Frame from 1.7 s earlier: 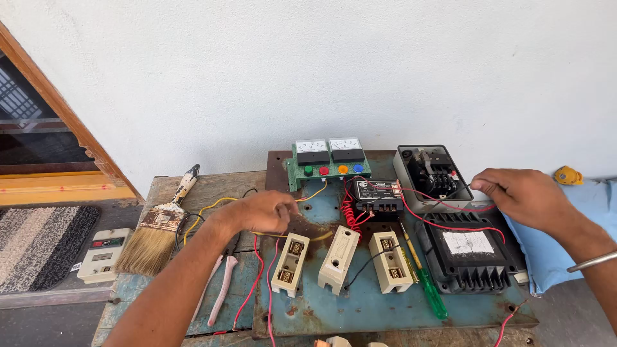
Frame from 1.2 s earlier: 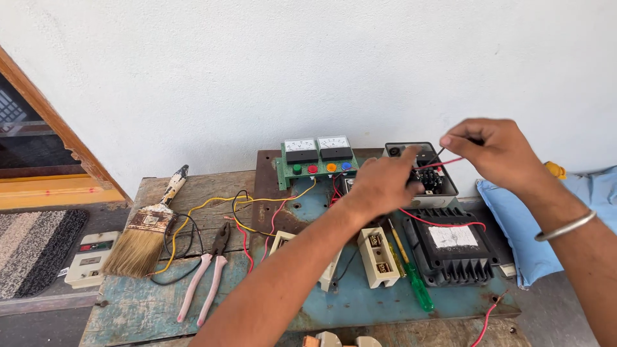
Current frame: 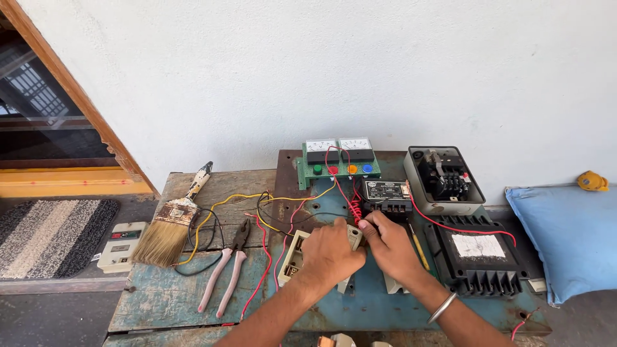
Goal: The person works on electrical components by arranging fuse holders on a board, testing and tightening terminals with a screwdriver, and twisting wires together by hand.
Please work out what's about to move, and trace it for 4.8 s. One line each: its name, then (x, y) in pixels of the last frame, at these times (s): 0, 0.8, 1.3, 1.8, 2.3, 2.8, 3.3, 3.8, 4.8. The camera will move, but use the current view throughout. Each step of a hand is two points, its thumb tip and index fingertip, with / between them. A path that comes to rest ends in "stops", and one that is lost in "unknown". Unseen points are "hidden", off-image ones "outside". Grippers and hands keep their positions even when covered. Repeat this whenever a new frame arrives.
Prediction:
cream ceramic fuse cover: (348, 251) (346, 256) (350, 252) (270, 228) (234, 269) stops
long red wire: (458, 230) (458, 230) (458, 230) (458, 230) (458, 230) (430, 224) (420, 192) (320, 202) (314, 199)
thin red and black wire pair: (337, 178) (348, 173) (350, 173) (367, 182) (356, 198) (321, 295) stops
left hand: (360, 248)/(340, 236) (357, 251)/(339, 248) (360, 252)/(344, 249) (275, 224)/(263, 212) (246, 270)/(227, 261) (265, 254)/(244, 242) (373, 316)/(357, 291) (353, 290)/(345, 271) (292, 188)/(283, 184)
right hand: (363, 221)/(367, 227) (366, 231)/(356, 235) (368, 233)/(361, 233) (385, 212)/(377, 223) (369, 194)/(369, 197) (433, 229)/(440, 217) (415, 199)/(421, 197) (317, 198)/(320, 190) (380, 179)/(376, 168)

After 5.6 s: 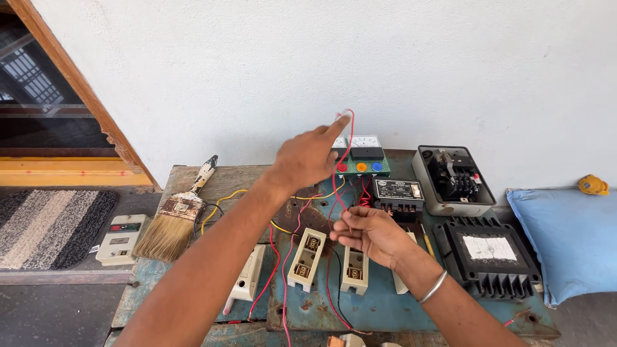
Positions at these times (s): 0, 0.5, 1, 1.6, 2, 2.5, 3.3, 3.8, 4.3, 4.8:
left hand: (330, 157)/(343, 119) (324, 258)/(320, 229) (315, 239)/(317, 229) (319, 237)/(314, 231) (328, 215)/(321, 218) (323, 213)/(320, 210) (316, 195)/(324, 212) (323, 217)/(320, 215) (318, 189)/(319, 210) (326, 211)/(326, 206)
right hand: (347, 212)/(344, 217) (328, 209)/(331, 212) (328, 216)/(331, 220) (325, 217)/(329, 221) (333, 212)/(332, 213) (329, 203)/(335, 210) (333, 200)/(332, 206) (333, 201)/(334, 209) (335, 197)/(330, 207) (337, 196)/(335, 205)

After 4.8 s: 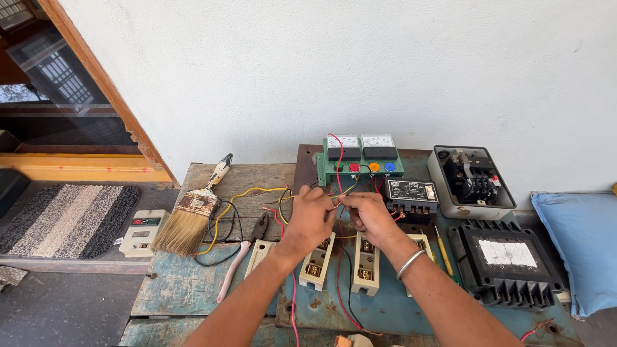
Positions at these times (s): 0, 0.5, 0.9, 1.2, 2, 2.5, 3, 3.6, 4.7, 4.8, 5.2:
long red wire: (338, 169) (334, 168) (342, 165) (343, 164) (342, 162) (354, 160) (356, 159) (357, 162) stops
left hand: (332, 213)/(332, 208) (328, 206)/(325, 205) (335, 198)/(332, 204) (338, 202)/(338, 205) (347, 195)/(348, 177) (336, 184)/(337, 189) (335, 185)/(336, 194) (331, 192)/(330, 198) (326, 202)/(329, 197) stops
right hand: (344, 198)/(341, 207) (356, 199)/(354, 193) (350, 200)/(339, 193) (348, 198)/(339, 188) (346, 186)/(340, 182) (346, 186)/(344, 180) (336, 209)/(336, 184) (337, 203)/(335, 194) (335, 205)/(335, 201) stops

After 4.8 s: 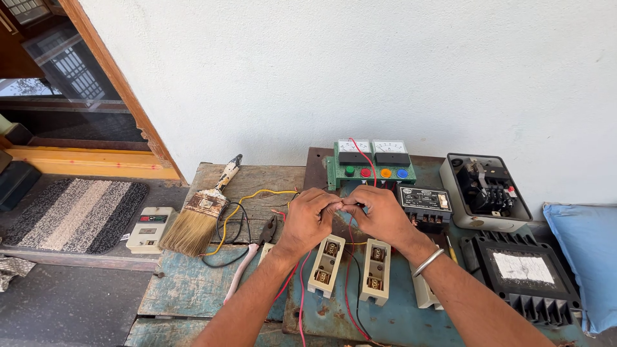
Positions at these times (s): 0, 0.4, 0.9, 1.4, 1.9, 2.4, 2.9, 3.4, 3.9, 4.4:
green-handled screwdriver: (451, 251) (451, 251) (451, 251) (451, 251) (451, 251) (451, 251) (451, 251) (515, 265) (372, 206) (364, 206)
long red wire: (372, 168) (373, 168) (373, 167) (367, 167) (347, 174) (344, 167) (351, 173) (355, 174) (348, 174) (347, 173)
left hand: (334, 203)/(339, 200) (336, 204)/(339, 200) (341, 206)/(343, 198) (335, 211)/(336, 205) (315, 211)/(313, 206) (315, 214)/(310, 188) (363, 234)/(362, 213) (313, 212)/(318, 204) (318, 233)/(329, 222) (318, 233)/(330, 223)
right hand: (345, 209)/(345, 205) (344, 207)/(345, 203) (350, 206)/(346, 200) (353, 211)/(339, 204) (345, 242)/(347, 237) (404, 230)/(400, 222) (532, 332)/(533, 318) (536, 270)/(550, 259) (397, 187)/(401, 167) (386, 186)/(388, 166)

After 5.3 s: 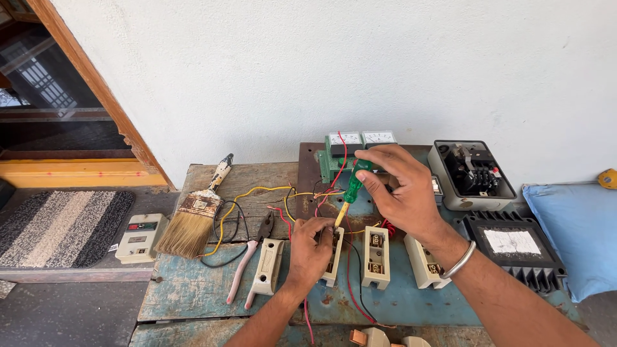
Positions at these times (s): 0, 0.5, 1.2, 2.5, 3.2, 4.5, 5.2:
green-handled screwdriver: (351, 194) (345, 199) (340, 192) (341, 195) (339, 197) (378, 174) (397, 289)
long red wire: (343, 164) (339, 178) (346, 146) (346, 148) (348, 151) (348, 165) (344, 170)
left hand: (330, 230)/(337, 223) (340, 230)/(339, 217) (342, 221)/(340, 210) (341, 225)/(343, 219) (345, 227)/(338, 220) (320, 210)/(321, 201) (324, 205)/(320, 206)
right hand: (359, 175)/(355, 153) (357, 178)/(341, 161) (338, 181)/(325, 161) (344, 193)/(338, 160) (335, 206)/(335, 176) (369, 190)/(369, 156) (406, 309)/(392, 286)

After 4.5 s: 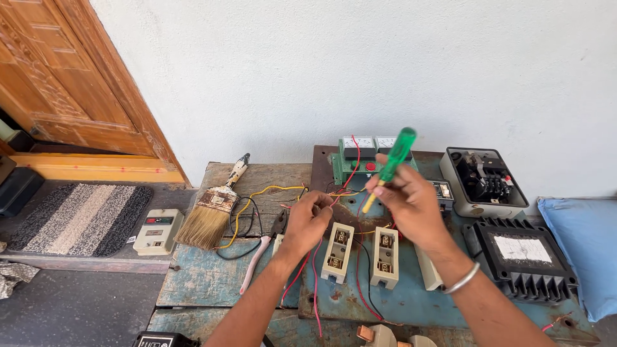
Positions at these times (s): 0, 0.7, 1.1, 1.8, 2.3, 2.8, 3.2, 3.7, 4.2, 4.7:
green-handled screwdriver: (385, 176) (401, 290) (388, 204) (363, 204) (354, 195) (350, 191) (360, 184) (413, 215) stops
long red wire: (356, 168) (352, 172) (349, 171) (348, 172) (350, 170) (349, 159) (344, 173) (345, 178) stops
left hand: (327, 211)/(329, 202) (331, 206)/(327, 207) (335, 216)/(334, 219) (339, 217)/(336, 219) (336, 196)/(339, 214) (339, 208)/(338, 211) (344, 212)/(340, 213) (345, 223)/(337, 223) (343, 224)/(336, 226) (341, 225)/(341, 229)
right hand: (376, 191)/(376, 159) (410, 309)/(396, 286) (378, 211)/(384, 198) (354, 210)/(354, 194) (339, 206)/(343, 195) (348, 202)/(336, 177) (359, 197)/(346, 170) (408, 225)/(409, 201) (412, 225)/(413, 204) (412, 225)/(414, 206)

